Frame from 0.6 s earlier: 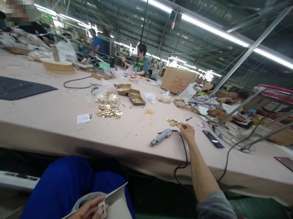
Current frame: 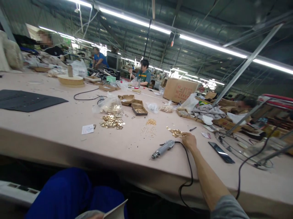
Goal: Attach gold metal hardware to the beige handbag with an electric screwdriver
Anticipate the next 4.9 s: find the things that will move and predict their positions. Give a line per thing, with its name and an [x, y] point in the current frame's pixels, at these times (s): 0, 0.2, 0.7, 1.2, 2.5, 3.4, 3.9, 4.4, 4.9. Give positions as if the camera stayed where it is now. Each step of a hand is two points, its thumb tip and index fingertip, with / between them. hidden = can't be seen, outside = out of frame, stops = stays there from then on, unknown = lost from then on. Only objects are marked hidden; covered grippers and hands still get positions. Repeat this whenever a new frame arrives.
small gold metal plate: hidden [187, 135] [133, 196] outside outside outside outside outside outside
right hand: [183, 137]/[182, 135] [189, 136]/[188, 132] [134, 190]/[134, 185] [111, 217]/[112, 205] outside outside outside outside outside

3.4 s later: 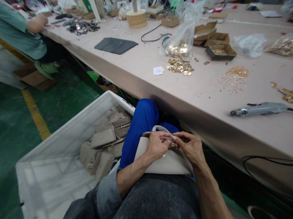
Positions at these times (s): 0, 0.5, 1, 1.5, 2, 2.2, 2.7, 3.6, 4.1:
beige handbag: [164, 158] [164, 158] [164, 161] [170, 161] [169, 161] [168, 161] [167, 160] [166, 160] [161, 155]
small gold metal plate: [173, 141] [172, 141] [175, 140] [178, 139] [176, 139] [176, 139] [174, 138] [174, 138] [172, 140]
left hand: [172, 142]/[174, 136] [173, 137]/[172, 135] [173, 140]/[177, 135] [177, 140]/[177, 145] [178, 141]/[183, 138] [177, 141]/[183, 141] [174, 140]/[181, 143] [178, 139]/[178, 137] [175, 137]/[177, 142]
right hand: [172, 136]/[172, 136] [172, 138]/[174, 148] [177, 137]/[179, 147] [181, 138]/[179, 135] [178, 136]/[176, 136] [176, 136]/[175, 137] [176, 133]/[174, 139] [177, 131]/[176, 136] [175, 131]/[174, 138]

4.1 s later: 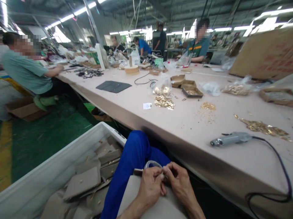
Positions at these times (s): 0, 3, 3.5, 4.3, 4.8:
beige handbag: [151, 200] hidden hidden [155, 195] [153, 194]
small gold metal plate: [163, 176] hidden hidden [162, 167] [158, 164]

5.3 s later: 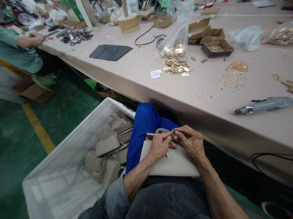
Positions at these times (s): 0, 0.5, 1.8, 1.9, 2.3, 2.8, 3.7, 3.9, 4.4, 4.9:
beige handbag: [168, 159] [169, 159] [170, 159] [171, 160] [171, 159] [170, 160] [172, 159] [173, 160] [175, 160] [176, 161]
small gold metal plate: [173, 134] [173, 135] [173, 136] [173, 136] [173, 137] [173, 138] [177, 135] [177, 137] [179, 136] [180, 137]
right hand: [176, 132]/[174, 130] [176, 131]/[173, 130] [176, 133]/[173, 130] [176, 134]/[173, 130] [176, 135]/[172, 131] [176, 136]/[172, 132] [180, 137]/[175, 132] [181, 137]/[175, 132] [183, 138]/[177, 133] [185, 141]/[180, 138]

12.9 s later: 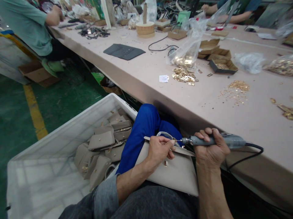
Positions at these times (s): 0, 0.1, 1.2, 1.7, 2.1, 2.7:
gray electric screwdriver: [214, 141] [214, 140] [217, 142] [223, 150] [219, 150] [212, 146]
right hand: [213, 132]/[216, 135] [212, 131]/[215, 135] [214, 132]/[219, 136] [205, 133]/[205, 136] [195, 133]/[198, 135] [185, 136]/[190, 137]

